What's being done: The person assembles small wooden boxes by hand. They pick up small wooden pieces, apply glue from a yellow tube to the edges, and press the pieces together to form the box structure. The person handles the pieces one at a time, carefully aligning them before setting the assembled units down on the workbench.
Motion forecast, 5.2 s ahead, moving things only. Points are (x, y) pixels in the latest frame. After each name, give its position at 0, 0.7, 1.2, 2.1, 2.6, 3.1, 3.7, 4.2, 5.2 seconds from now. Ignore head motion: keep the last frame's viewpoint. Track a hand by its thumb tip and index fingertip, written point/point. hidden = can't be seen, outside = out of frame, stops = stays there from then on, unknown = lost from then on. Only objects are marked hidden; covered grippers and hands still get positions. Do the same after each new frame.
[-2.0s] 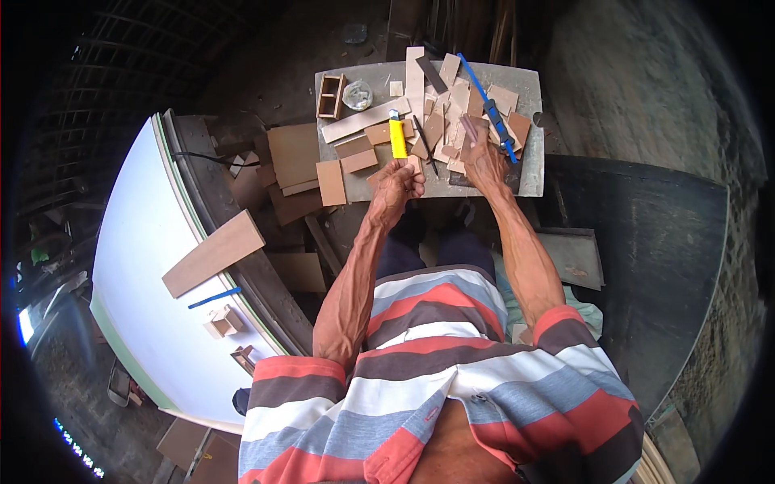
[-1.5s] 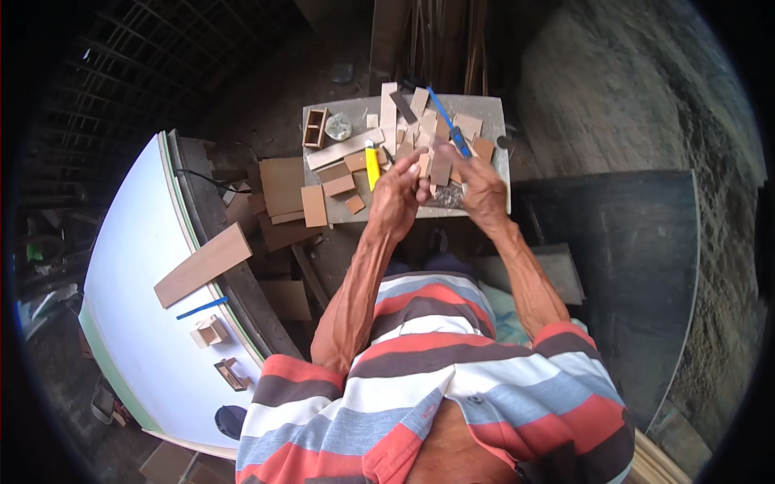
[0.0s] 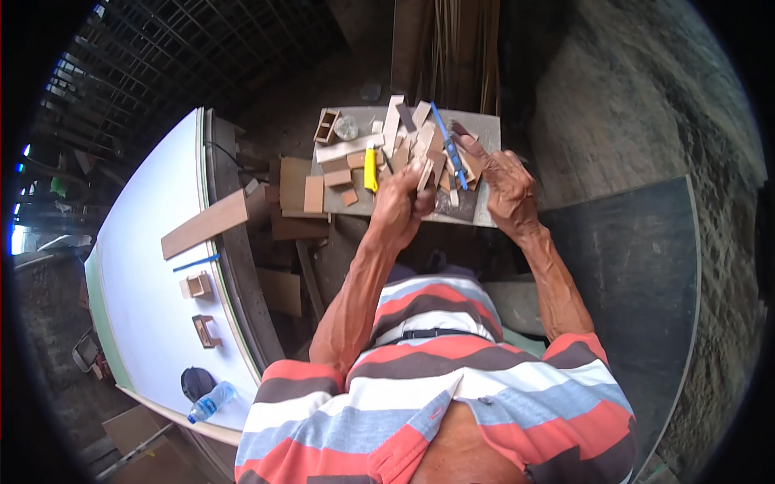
small square plywood piece: (425, 174) (434, 170) (436, 160) (416, 136) (412, 142) (411, 149) (407, 142) (404, 137) (404, 122)
dark reddish sanding stick: (467, 140) (444, 155) (446, 157) (432, 150) (424, 149) (435, 139) (421, 146) (415, 141) (417, 137)
left hand: (421, 168)/(426, 176) (428, 170)/(432, 187) (429, 157)/(436, 170) (417, 141)/(420, 149) (415, 142)/(417, 155) (406, 141)/(414, 140) (410, 144)/(415, 151) (401, 135)/(407, 143) (403, 129)/(402, 119)
right hand: (483, 176)/(460, 143) (463, 181)/(449, 152) (453, 183)/(447, 149) (442, 174)/(430, 139) (442, 174)/(429, 141) (447, 165)/(439, 132) (445, 176)/(427, 134) (424, 169)/(417, 131) (429, 161)/(420, 126)

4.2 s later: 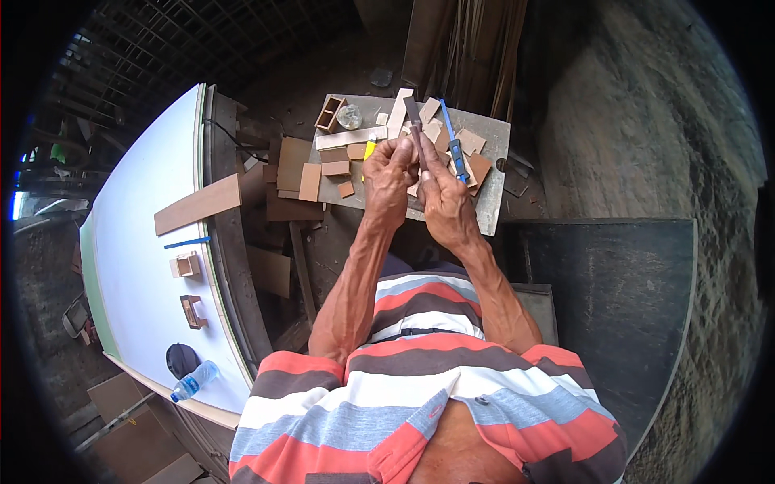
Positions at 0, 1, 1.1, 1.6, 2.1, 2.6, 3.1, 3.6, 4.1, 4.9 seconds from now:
small square plywood piece: (409, 142) (412, 125) (412, 127) (415, 133) (419, 140) (425, 131) (415, 138) (414, 153) hidden hidden
dark reddish sanding stick: (420, 150) (424, 146) (421, 147) (432, 143) (431, 149) (437, 144) (458, 158) (428, 160) (421, 162) (410, 160)
left hand: (406, 140)/(412, 148) (410, 133)/(410, 121) (411, 136)/(416, 125) (403, 133)/(411, 142) (418, 145)/(421, 159) (428, 142)/(428, 155) (417, 146)/(416, 145) (417, 168)/(419, 160) (405, 170)/(410, 158) (397, 153)/(404, 165)
right hand: (426, 180)/(424, 138) (433, 172)/(429, 134) (430, 171)/(427, 129) (442, 172)/(436, 135) (429, 176)/(428, 135) (441, 165)/(434, 127) (464, 182)/(455, 144) (438, 178)/(426, 140) (434, 193)/(422, 162) (426, 186)/(413, 140)

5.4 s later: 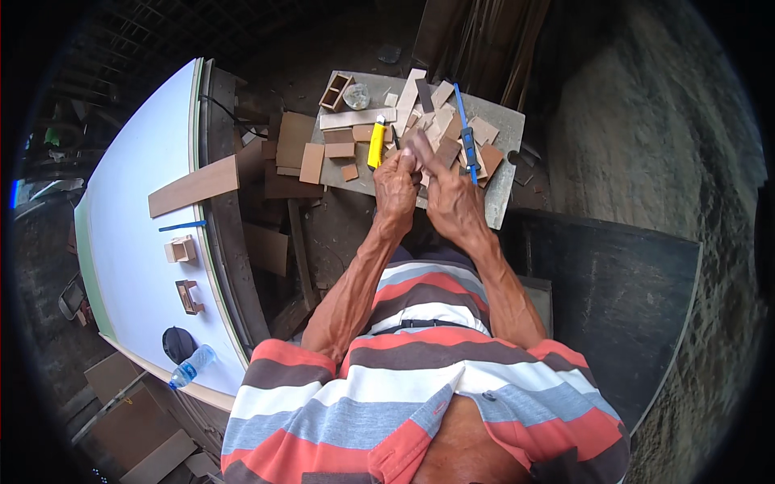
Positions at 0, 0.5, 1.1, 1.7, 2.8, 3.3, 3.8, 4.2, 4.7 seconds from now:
small square plywood piece: hidden (418, 162) (430, 179) (432, 169) (432, 168) (430, 173) (427, 177) (424, 169) (416, 171)
dark reddish sanding stick: (419, 149) (432, 150) (435, 149) (442, 146) (443, 165) (435, 169) (450, 158) (436, 167) (426, 173)
left hand: (408, 148)/(415, 163) (411, 156)/(412, 168) (430, 169)/(428, 186) (436, 171)/(440, 171) (434, 171)/(440, 170) (425, 166)/(435, 166) (414, 167)/(424, 161) (428, 171)/(432, 170) (416, 169)/(424, 171)
right hand: (434, 189)/(421, 140) (449, 176)/(429, 135) (442, 162)/(438, 131) (446, 159)/(442, 131) (451, 192)/(449, 152) (437, 188)/(441, 145) (453, 188)/(447, 144) (442, 188)/(433, 152) (435, 196)/(423, 159)

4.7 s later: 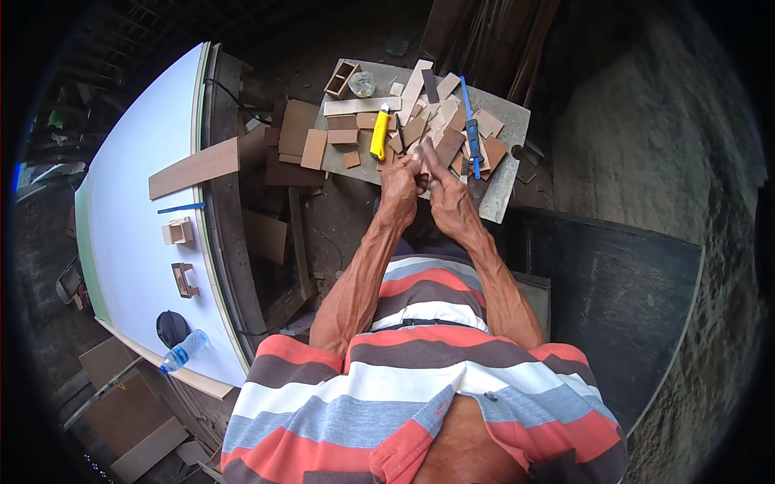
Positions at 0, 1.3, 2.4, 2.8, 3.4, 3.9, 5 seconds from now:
small square plywood piece: (418, 157) (405, 162) (393, 159) (388, 158) (418, 181) (417, 170) (422, 167)
dark reddish sanding stick: (429, 159) (438, 162) (435, 175) (451, 177) (449, 160) (436, 169) (435, 165)
left hand: (418, 155)/(427, 157) (404, 160)/(410, 158) (421, 176)/(416, 174) (390, 154)/(392, 152) (415, 172)/(416, 175) (419, 171)/(416, 177) (421, 167)/(425, 180)
right hand: (436, 182)/(426, 144) (444, 187)/(434, 145) (447, 193)/(429, 160) (451, 198)/(439, 160) (448, 178)/(443, 142) (432, 184)/(432, 155) (444, 190)/(432, 148)

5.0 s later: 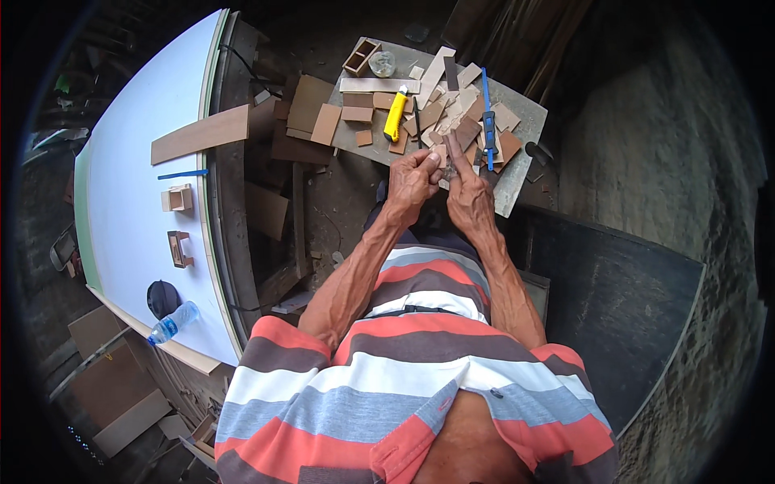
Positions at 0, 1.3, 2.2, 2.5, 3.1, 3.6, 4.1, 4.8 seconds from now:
small square plywood piece: (438, 155) (437, 179) (407, 181) (375, 159) (359, 110) (369, 112) hidden hidden
dark reddish sanding stick: (453, 155) (451, 191) (445, 158) (455, 137) (442, 150) (432, 161) stops
left hand: (437, 154)/(441, 168) (434, 183)/(442, 181) (409, 183)/(410, 179) (375, 161)/(375, 162) (357, 114)/(352, 110) (367, 108)/(362, 107) (371, 115)/(375, 113) (370, 112)/(372, 110)
right hand: (457, 181)/(451, 138) (447, 210)/(448, 174) (448, 171)/(444, 148) (459, 148)/(465, 131) (412, 87)/(417, 91) (447, 117)/(448, 118) (394, 81)/(402, 95) (398, 81)/(407, 90)

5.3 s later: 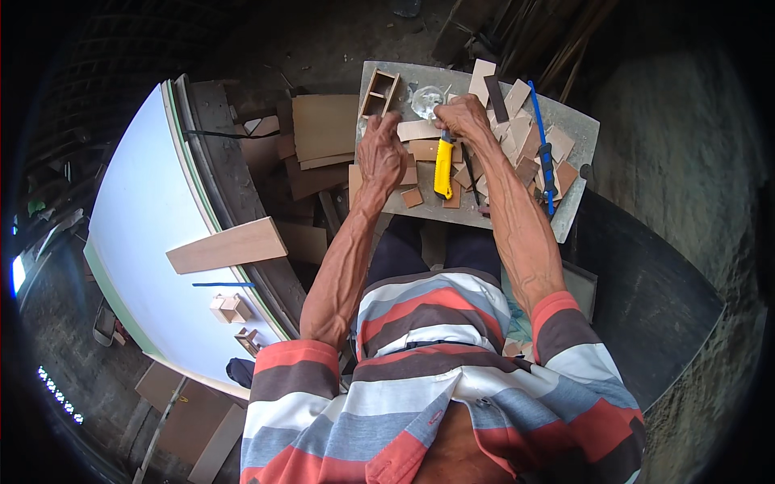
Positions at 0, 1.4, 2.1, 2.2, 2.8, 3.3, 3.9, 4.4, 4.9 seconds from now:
small square plywood piece: hidden (449, 141) (427, 122) (424, 120) (408, 107) (433, 112) (437, 118) (441, 124) (413, 140)
clear plastic glue cup: (427, 102) (438, 124) (443, 124) (441, 115) (444, 101) stops
thin glue applicator stick: (434, 116) (453, 124) (451, 129) (447, 122) (450, 111) (446, 109) (454, 112) (457, 106) (476, 122)
left hand: (392, 130)/(394, 115) (449, 141)/(426, 110) (447, 139)/(429, 111) (445, 132)/(426, 105) (438, 135)/(419, 105) (448, 126)/(443, 118) (445, 122)/(440, 123) (444, 121)/(437, 112) (422, 140)/(421, 134)
right hand: (441, 118)/(448, 125) (467, 128)/(470, 130) (463, 128)/(468, 129) (461, 120)/(466, 122) (457, 112)/(461, 115) (457, 110)/(462, 114) (460, 111)/(463, 116) (469, 106)/(472, 107) (497, 135)/(488, 131)

